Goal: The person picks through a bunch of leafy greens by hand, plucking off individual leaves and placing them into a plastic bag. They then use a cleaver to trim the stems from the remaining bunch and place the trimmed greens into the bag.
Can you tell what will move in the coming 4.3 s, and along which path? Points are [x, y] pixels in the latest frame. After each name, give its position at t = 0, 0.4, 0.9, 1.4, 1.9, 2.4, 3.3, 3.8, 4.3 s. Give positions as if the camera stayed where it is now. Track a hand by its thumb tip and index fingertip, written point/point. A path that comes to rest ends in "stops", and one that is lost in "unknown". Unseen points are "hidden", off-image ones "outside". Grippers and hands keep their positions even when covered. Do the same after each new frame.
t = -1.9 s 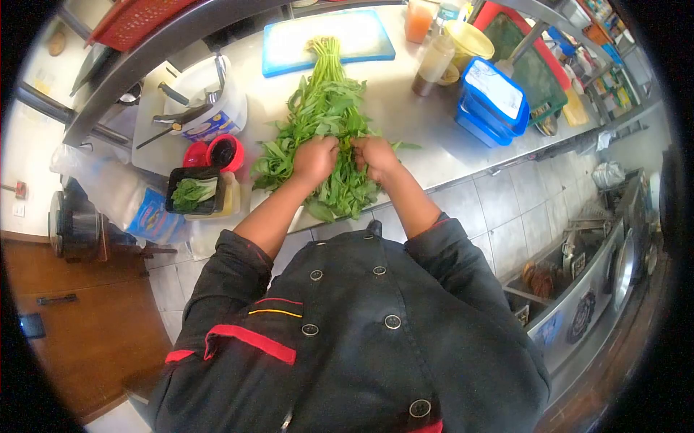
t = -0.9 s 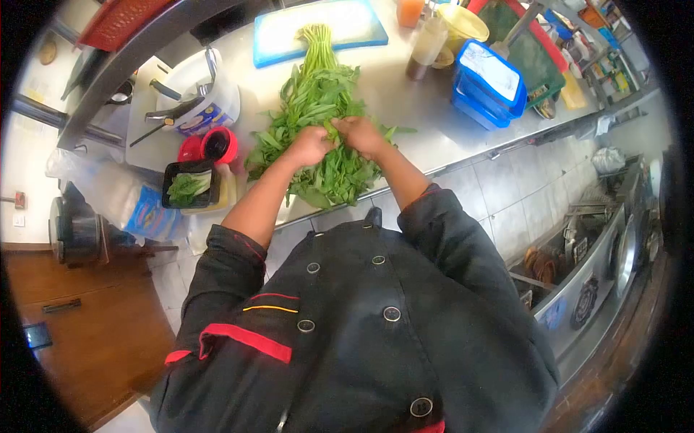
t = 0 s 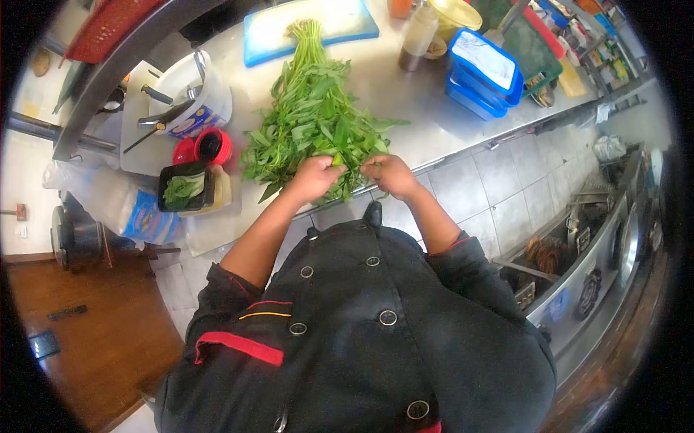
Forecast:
handful of plucked leaves: [337, 161] [338, 157] [329, 156] [322, 183] [313, 219] [343, 175] hidden hidden [289, 224]
left hand: [342, 166]/[342, 171] [343, 157]/[338, 161] [338, 162]/[332, 164] [327, 171]/[326, 174] [314, 203]/[316, 206] [348, 176]/[346, 184] [342, 172]/[338, 176] [335, 173]/[334, 179] [282, 205]/[288, 206]
right hand: [363, 167]/[364, 170] [357, 162]/[361, 162] [337, 154]/[341, 161] [350, 158]/[352, 159] [354, 181]/[363, 178] [370, 172]/[380, 173] [358, 166]/[362, 168] [337, 162]/[341, 164] [351, 161]/[354, 160]

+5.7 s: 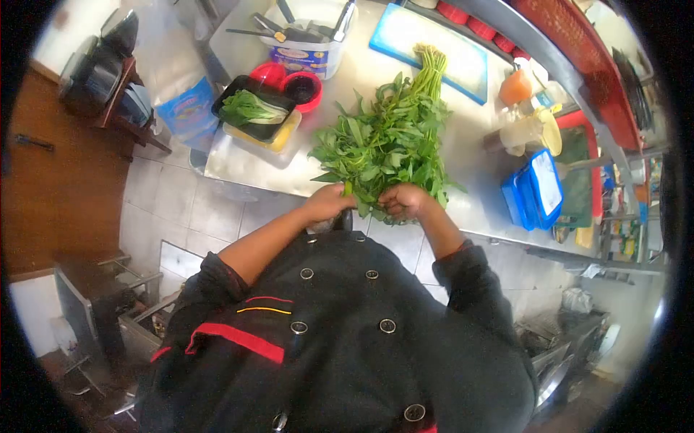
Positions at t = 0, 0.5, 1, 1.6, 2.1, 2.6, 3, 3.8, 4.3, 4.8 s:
handful of plucked leaves: [348, 189] [340, 185] [331, 181] hidden hidden hidden hidden [242, 211] [173, 167] [117, 125]
left hand: [356, 196]/[357, 195] [364, 182]/[358, 175] [339, 185]/[338, 187] [329, 176]/[323, 186] [366, 192]/[362, 190] [358, 172]/[351, 174] [322, 161]/[320, 166] [231, 180]/[246, 188] [160, 162]/[182, 160] [105, 111]/[116, 102]
right hand: [379, 197]/[380, 198] [383, 205]/[387, 212] [371, 177]/[369, 172] [399, 182]/[391, 176] [403, 178]/[400, 172] [402, 180]/[397, 175] [399, 179]/[395, 174] [238, 175]/[240, 183] [143, 183]/[157, 173] [103, 112]/[109, 101]

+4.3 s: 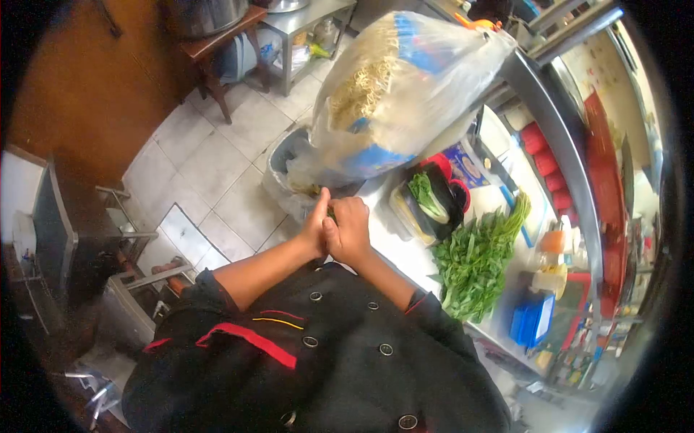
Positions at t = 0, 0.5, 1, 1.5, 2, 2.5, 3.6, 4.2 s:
handful of plucked leaves: [351, 212] [313, 115] [321, 49] [371, 63] [364, 92] hidden hidden hidden
left hand: [323, 188]/[353, 204] [298, 78]/[322, 84] [325, 25]/[332, 33] [381, 45]/[384, 55] [385, 80]/[388, 80] [366, 73]/[367, 72] [383, 284]/[382, 284] [498, 279]/[501, 277]
right hand: [324, 217]/[333, 208] [339, 100]/[321, 78] [371, 51]/[353, 45] [345, 80]/[319, 81] [353, 103]/[330, 106] [351, 136]/[338, 133] [436, 319]/[433, 317] [474, 339]/[471, 337]

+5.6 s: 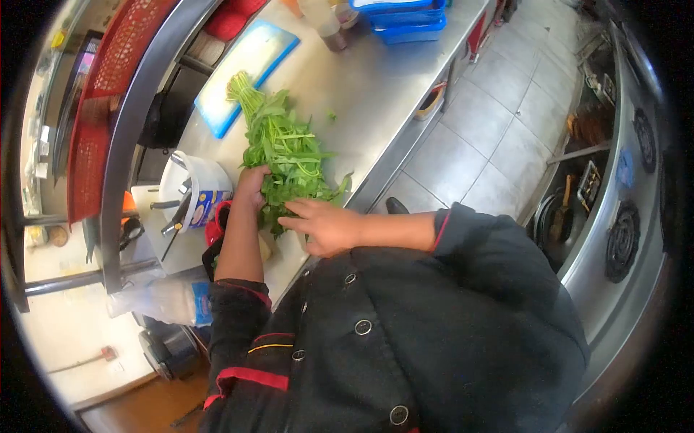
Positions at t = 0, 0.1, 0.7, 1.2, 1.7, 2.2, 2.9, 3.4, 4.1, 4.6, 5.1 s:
bunch of leafy greens: [282, 149] [281, 154] [280, 150] [281, 153] [286, 152] [284, 149] [295, 154] [266, 199] [253, 357] [228, 407] [201, 398]
left hand: [271, 164]/[275, 158] [265, 169]/[270, 164] [269, 172]/[272, 165] [279, 165]/[274, 157] [282, 167]/[274, 157] [280, 159]/[258, 154] [287, 121]/[274, 120] [228, 168]/[238, 170] [245, 382]/[223, 354] [228, 431]/[220, 422] [199, 413]/[194, 399]
right hand: [307, 237]/[284, 211] [323, 237]/[309, 222] [304, 192]/[301, 186] [296, 161]/[307, 161] [339, 144]/[345, 148] [335, 111]/[337, 113] [333, 127]/[335, 126] [334, 122]/[337, 122] [295, 230]/[298, 225] [285, 319]/[291, 321] [241, 341]/[243, 342]

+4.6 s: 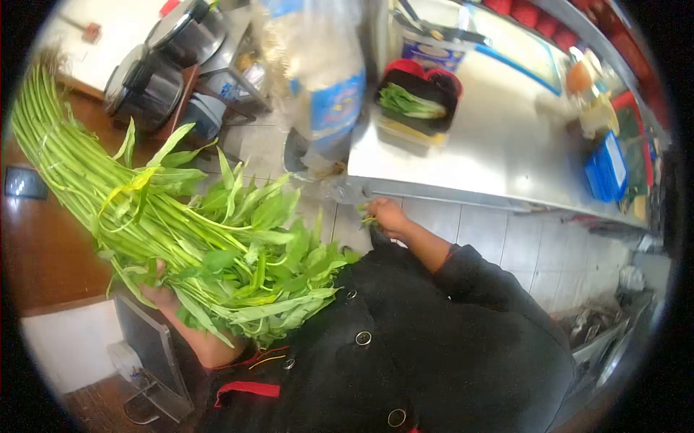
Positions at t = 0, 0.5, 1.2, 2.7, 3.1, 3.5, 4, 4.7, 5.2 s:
bunch of leafy greens: [184, 222] [124, 165] [148, 48] outside outside [285, 7] [287, 20] [281, 17] [284, 24]
left hand: [158, 265]/[146, 233] [115, 182]/[126, 159] [136, 57]/[154, 47] outside outside outside outside outside outside
right hand: [365, 203]/[366, 211] [259, 163]/[256, 166] [224, 80]/[221, 79] [313, 28]/[324, 31] outside [278, 1]/[290, 11] [284, 11]/[287, 23] [285, 10]/[283, 21] [284, 17]/[286, 29]

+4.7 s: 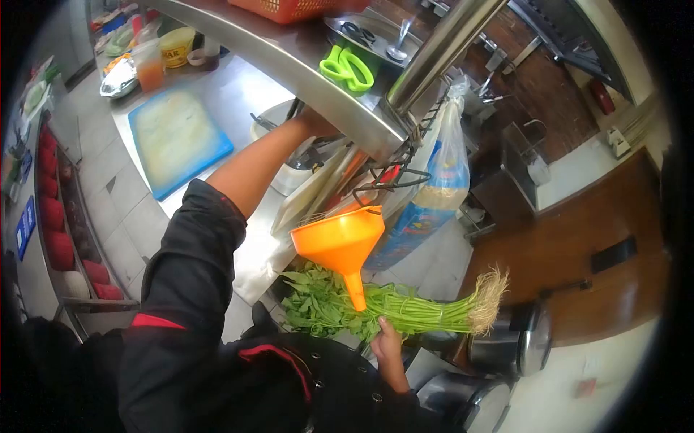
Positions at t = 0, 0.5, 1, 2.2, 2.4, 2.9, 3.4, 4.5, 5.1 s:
bunch of leafy greens: [388, 306] [385, 298] [385, 296] [413, 322] [398, 318] [384, 316] [370, 310] [311, 314] [287, 321]
black-handled cleaver: hidden [243, 183] [335, 360] [387, 314] [370, 310] [354, 310] [343, 311] [364, 283] [359, 286]
left hand: [353, 120]/[350, 111] [258, 182]/[251, 169] [322, 391]/[329, 375] [396, 349]/[386, 311] [383, 347]/[374, 318] [352, 344]/[355, 319] [342, 337]/[343, 321] [314, 315]/[301, 312] [323, 322]/[316, 317]
right hand: [379, 317]/[385, 303] [383, 308]/[384, 292] [382, 303]/[377, 293] [393, 337]/[381, 316] [379, 338]/[368, 318] [365, 339]/[359, 328] [365, 340]/[363, 327] [403, 304]/[398, 298] [397, 299]/[392, 293]

